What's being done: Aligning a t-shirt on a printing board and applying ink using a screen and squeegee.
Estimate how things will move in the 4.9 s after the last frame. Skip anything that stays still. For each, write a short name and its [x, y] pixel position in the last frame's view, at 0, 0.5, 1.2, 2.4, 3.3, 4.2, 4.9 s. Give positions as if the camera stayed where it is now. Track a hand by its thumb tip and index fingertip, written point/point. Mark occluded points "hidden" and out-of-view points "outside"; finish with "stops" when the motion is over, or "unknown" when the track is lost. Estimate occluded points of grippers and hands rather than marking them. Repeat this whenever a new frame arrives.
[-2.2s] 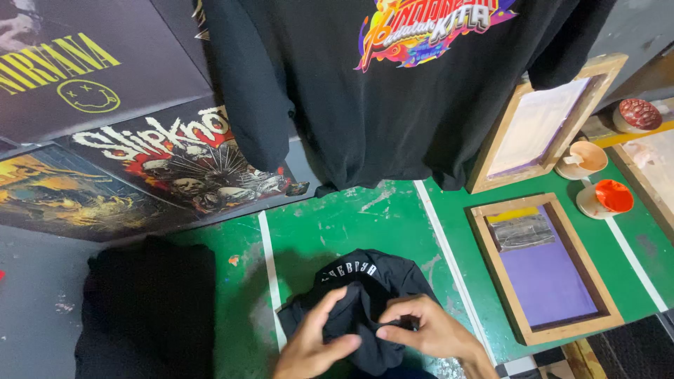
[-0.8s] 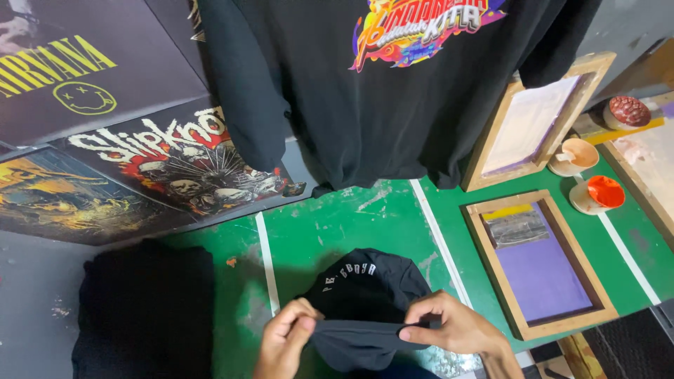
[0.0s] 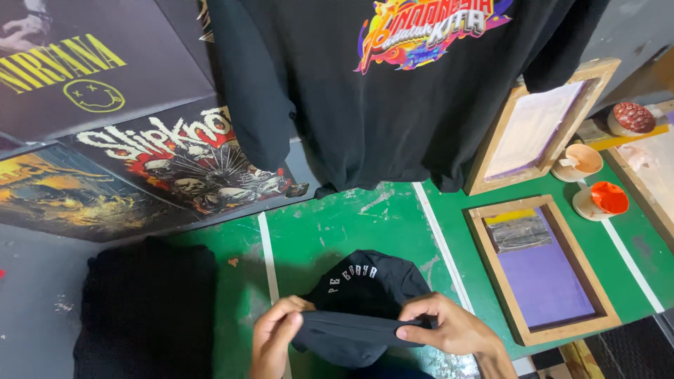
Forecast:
black t-shirt with white arched lettering: [358, 307] [362, 304] [355, 287] [360, 292] [356, 299] [364, 300] [366, 296]
left hand: [298, 313]/[309, 315] [367, 338]/[362, 343] [350, 346]/[353, 323] [346, 317]/[345, 320] [366, 311]/[351, 316] [382, 325]/[353, 339] [367, 300]/[374, 308]
right hand: [396, 331]/[403, 337] [395, 332]/[397, 334] [360, 337]/[349, 274] [340, 342]/[359, 342] [367, 296]/[365, 293] [372, 294]/[362, 283] [368, 313]/[393, 307]

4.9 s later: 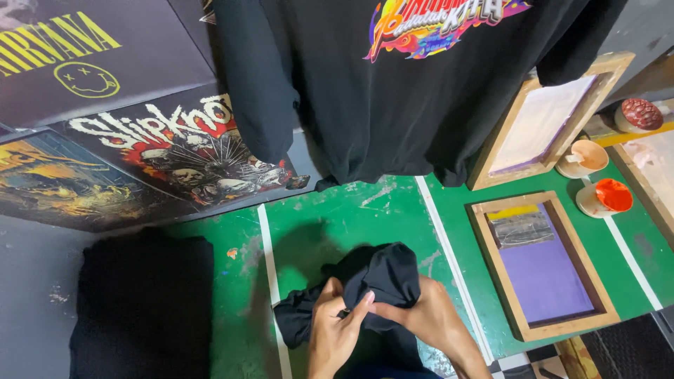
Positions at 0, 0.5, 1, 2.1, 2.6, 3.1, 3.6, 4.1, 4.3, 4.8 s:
black t-shirt with white arched lettering: [369, 291] [362, 294] [362, 298] [374, 300] [362, 291] [351, 291] [350, 291] [352, 283] [350, 281] [352, 286]
left hand: [370, 296]/[376, 304] [363, 292]/[363, 307] [358, 278]/[357, 294] [356, 327]/[356, 335] [369, 320]/[368, 323] [345, 301]/[363, 300] [324, 291]/[344, 309] [370, 309]/[355, 303] [370, 313]/[365, 305] [374, 329]/[371, 324]
right hand: [370, 308]/[395, 302] [363, 326]/[367, 319] [374, 342]/[366, 308] [390, 277]/[378, 284] [378, 243]/[376, 263] [367, 315]/[370, 305] [361, 321]/[366, 319] [371, 295]/[360, 267] [374, 296]/[369, 256] [389, 289]/[386, 243]

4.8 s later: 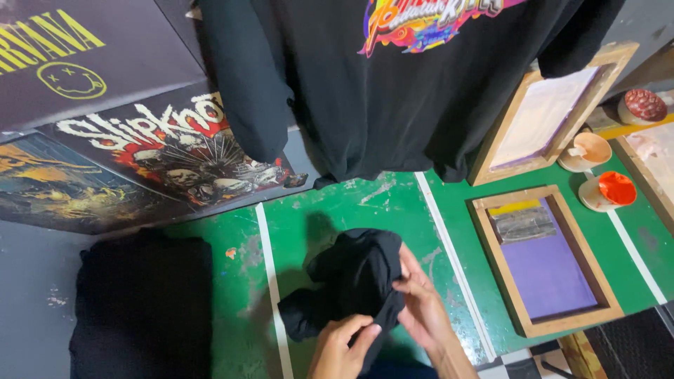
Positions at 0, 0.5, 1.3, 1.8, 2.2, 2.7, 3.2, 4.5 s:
left hand: [376, 327]/[373, 322] [356, 315]/[359, 297] [351, 315]/[347, 308] [313, 316]/[333, 298] [337, 307]/[348, 293] [352, 306]/[351, 290] [336, 310]/[335, 292] [356, 306]/[356, 307]
right hand: [391, 287]/[388, 240] [363, 316]/[354, 293] [380, 282]/[380, 296] [414, 282]/[406, 283] [417, 278]/[416, 254] [366, 296]/[369, 301] [444, 257]/[430, 261] [366, 297]/[381, 308]

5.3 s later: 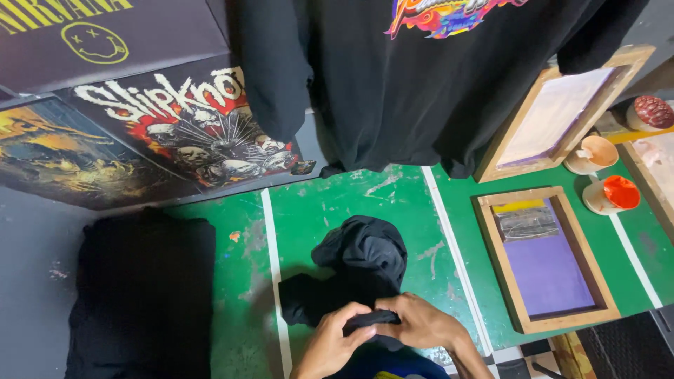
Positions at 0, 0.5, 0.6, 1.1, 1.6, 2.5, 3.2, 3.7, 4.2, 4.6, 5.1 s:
black t-shirt with white arched lettering: [354, 282] [370, 300] [369, 301] [353, 289] [361, 289] [374, 287] [403, 304] outside outside [393, 271] [377, 262]
left hand: [372, 329]/[371, 317] [346, 325]/[334, 335] [344, 322]/[347, 327] [358, 330]/[352, 335] [338, 320]/[332, 314] [311, 301]/[308, 290] [344, 340]/[347, 311] unknown
right hand: [368, 328]/[384, 328] [411, 274]/[401, 271] [404, 276]/[402, 280] [349, 319]/[339, 311] [415, 276]/[415, 263] [432, 308]/[441, 301] [499, 308]/[495, 303] outside outside [413, 257]/[437, 219] [402, 293]/[409, 282]

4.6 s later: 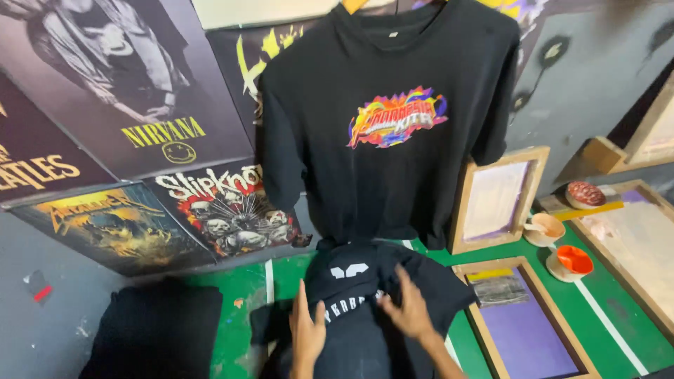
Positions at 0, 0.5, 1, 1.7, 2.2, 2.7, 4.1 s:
black t-shirt with white arched lettering: [363, 314] [361, 321] [360, 306] [358, 293] [359, 312] [368, 313] [353, 289]
left hand: [319, 304]/[299, 283] [310, 337]/[306, 332] [320, 295]/[314, 293] [317, 295]/[313, 284] [322, 341]/[306, 330] [265, 327]/[250, 331] [273, 314]/[251, 311]
right hand: [380, 302]/[399, 270] [383, 353]/[391, 343] [371, 273]/[382, 278] [380, 293]/[383, 285] [393, 331]/[405, 300] [312, 267]/[323, 269] [284, 271]/[297, 265]

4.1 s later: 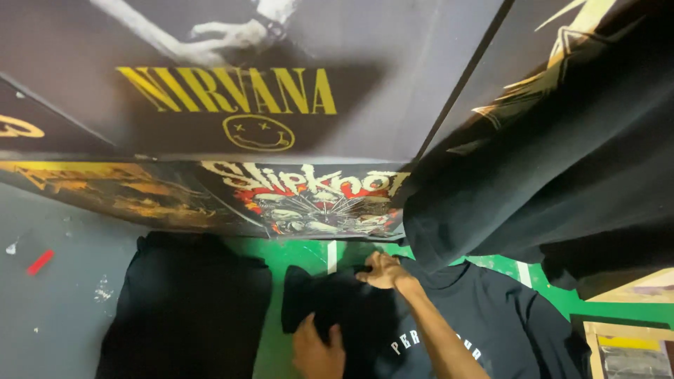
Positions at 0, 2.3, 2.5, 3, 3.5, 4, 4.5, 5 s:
black t-shirt with white arched lettering: [442, 328] [445, 357] [454, 365] [450, 360] [462, 354] [467, 353] [455, 365] [442, 367]
left hand: [335, 326]/[310, 314] outside [366, 376]/[358, 360] [473, 311]/[478, 306] [509, 296]/[510, 290] [505, 299]/[504, 284] [495, 291]/[480, 294] [505, 325]/[499, 300]
right hand: [356, 275]/[368, 264] [342, 303]/[346, 275] [386, 335]/[395, 309] outside outside outside outside outside

